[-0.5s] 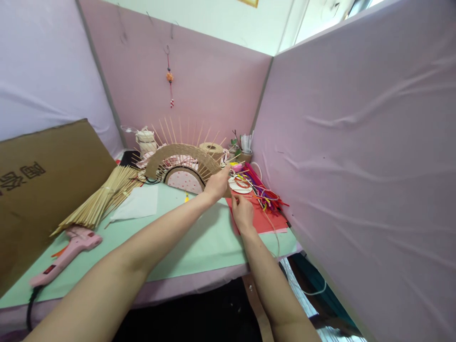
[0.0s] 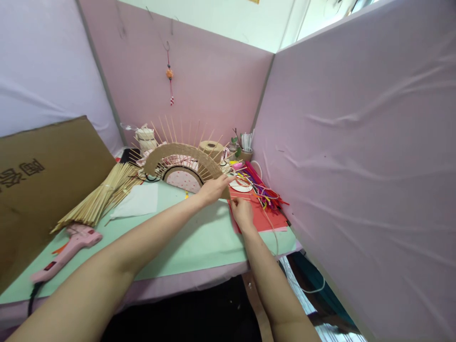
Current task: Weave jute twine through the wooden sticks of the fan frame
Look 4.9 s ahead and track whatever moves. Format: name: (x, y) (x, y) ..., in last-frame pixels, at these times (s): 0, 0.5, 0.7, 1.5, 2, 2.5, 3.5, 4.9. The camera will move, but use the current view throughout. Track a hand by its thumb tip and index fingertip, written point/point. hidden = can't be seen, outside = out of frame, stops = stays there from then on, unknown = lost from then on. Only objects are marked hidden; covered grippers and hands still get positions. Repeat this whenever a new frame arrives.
woven fan frame with wooden sticks: (184, 162) (185, 162) (185, 162) (187, 161) (186, 159) (185, 151) (183, 161) (186, 164)
jute twine strand: (234, 200) (233, 201) (235, 203) (250, 208) (263, 209) (263, 209) (254, 203) (239, 208)
left hand: (223, 186)/(235, 176) (229, 187)/(231, 187) (229, 187)/(230, 187) (230, 186)/(230, 188) (229, 180)/(229, 183) (228, 168)/(229, 171) (229, 184)/(228, 188) (228, 199)/(235, 195)
right hand: (232, 200)/(231, 203) (231, 201)/(230, 204) (235, 204)/(233, 207) (248, 209)/(247, 214) (237, 211)/(235, 202) (242, 200)/(236, 197) (250, 202)/(249, 205) (237, 206)/(235, 213)

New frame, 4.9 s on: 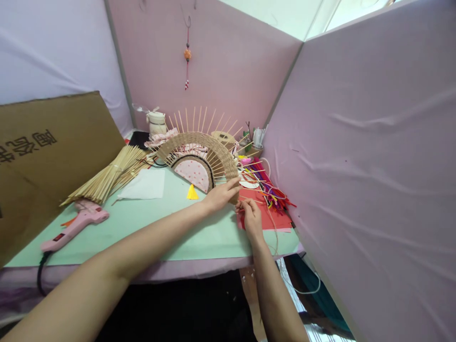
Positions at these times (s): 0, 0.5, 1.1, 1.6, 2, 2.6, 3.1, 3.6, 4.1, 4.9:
jute twine strand: (245, 203) (244, 203) (251, 201) (249, 204) (249, 204) (249, 205) (247, 208) (246, 210) (245, 211) (259, 215)
left hand: (235, 193)/(242, 190) (235, 195)/(236, 203) (232, 193)/(234, 196) (232, 193)/(234, 197) (232, 193)/(233, 197) (233, 193)/(234, 198) (234, 194)/(235, 200) (237, 197)/(236, 198) (240, 201)/(238, 199) (239, 202)/(236, 198)
right hand: (243, 201)/(240, 208) (243, 202)/(240, 208) (250, 199)/(246, 197) (238, 195)/(237, 195) (237, 195)/(238, 195) (237, 197)/(234, 194) (237, 200)/(234, 199) (237, 204)/(235, 204) (237, 203)/(241, 206) (255, 217)/(255, 211)

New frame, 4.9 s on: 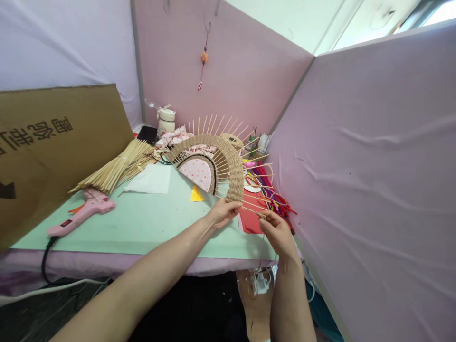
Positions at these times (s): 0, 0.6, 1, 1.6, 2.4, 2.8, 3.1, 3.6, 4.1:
jute twine strand: (262, 218) (266, 211) (263, 209) (260, 205) (274, 215) (272, 209) (254, 202) (250, 193) (253, 195)
right hand: (259, 219)/(259, 214) (266, 211)/(266, 204) unknown

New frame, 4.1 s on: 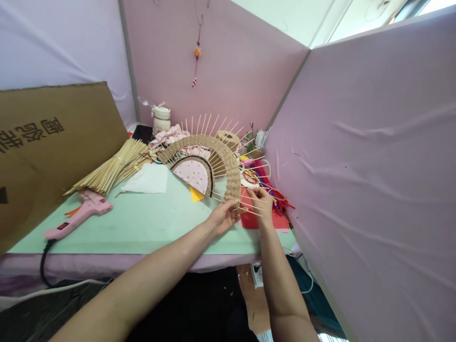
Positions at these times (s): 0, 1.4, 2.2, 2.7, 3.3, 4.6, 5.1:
jute twine strand: (251, 192) (244, 180) (242, 184) (241, 187) (262, 190) (238, 181) (236, 182)
left hand: (238, 202)/(240, 202) (241, 203)/(242, 202) (231, 194)/(236, 194) unknown
right hand: (248, 188)/(250, 192) (240, 175)/(238, 177) (238, 179)/(238, 182) (238, 183)/(238, 187) (262, 188)/(260, 190) (227, 166)/(224, 166) (231, 181)/(228, 171)

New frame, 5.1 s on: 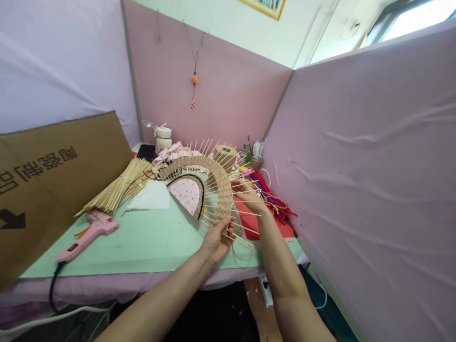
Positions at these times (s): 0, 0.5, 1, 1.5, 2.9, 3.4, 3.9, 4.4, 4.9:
woven fan frame with wooden sticks: (194, 173) (194, 173) (193, 174) (191, 171) (187, 175) (184, 175) stops
jute twine strand: (237, 194) (236, 195) (235, 198) (228, 192) (221, 192) (217, 188) (231, 173) (229, 171) (224, 168)
left hand: (230, 217)/(231, 219) (231, 217)/(231, 219) (232, 219)/(233, 221) (223, 222)/(224, 225) (215, 194)/(204, 170) (209, 195)/(200, 171) (210, 199)/(201, 174) (209, 198)/(199, 173) (210, 202)/(200, 175)
right hand: (232, 193)/(229, 184) (230, 193)/(227, 191) (224, 194)/(220, 187) (223, 189)/(219, 180) (218, 186)/(219, 189) (213, 188)/(214, 191) (234, 173)/(233, 178) (232, 170)/(233, 174) (222, 165)/(224, 169)

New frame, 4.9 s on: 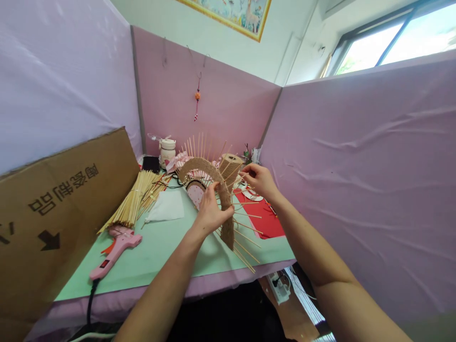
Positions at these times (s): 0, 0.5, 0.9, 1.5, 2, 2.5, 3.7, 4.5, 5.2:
jute twine strand: (241, 175) (227, 178) (233, 174) (234, 173) (239, 173) (239, 174) (248, 173) (230, 188) (227, 184)
left hand: (231, 206)/(219, 182) (231, 206)/(228, 187) (233, 208)/(228, 190) (230, 208)/(223, 186) (230, 209)/(226, 185) (232, 212)/(228, 187) (230, 215)/(231, 199) (230, 215)/(231, 200) (229, 217)/(227, 197)
right hand: (239, 172)/(241, 175) (221, 178)/(220, 180) (229, 169)/(233, 174) (232, 168)/(237, 175) (238, 169)/(243, 173) (234, 171)/(243, 175) (252, 176)/(246, 178) (225, 190)/(222, 188) (223, 182)/(224, 181)

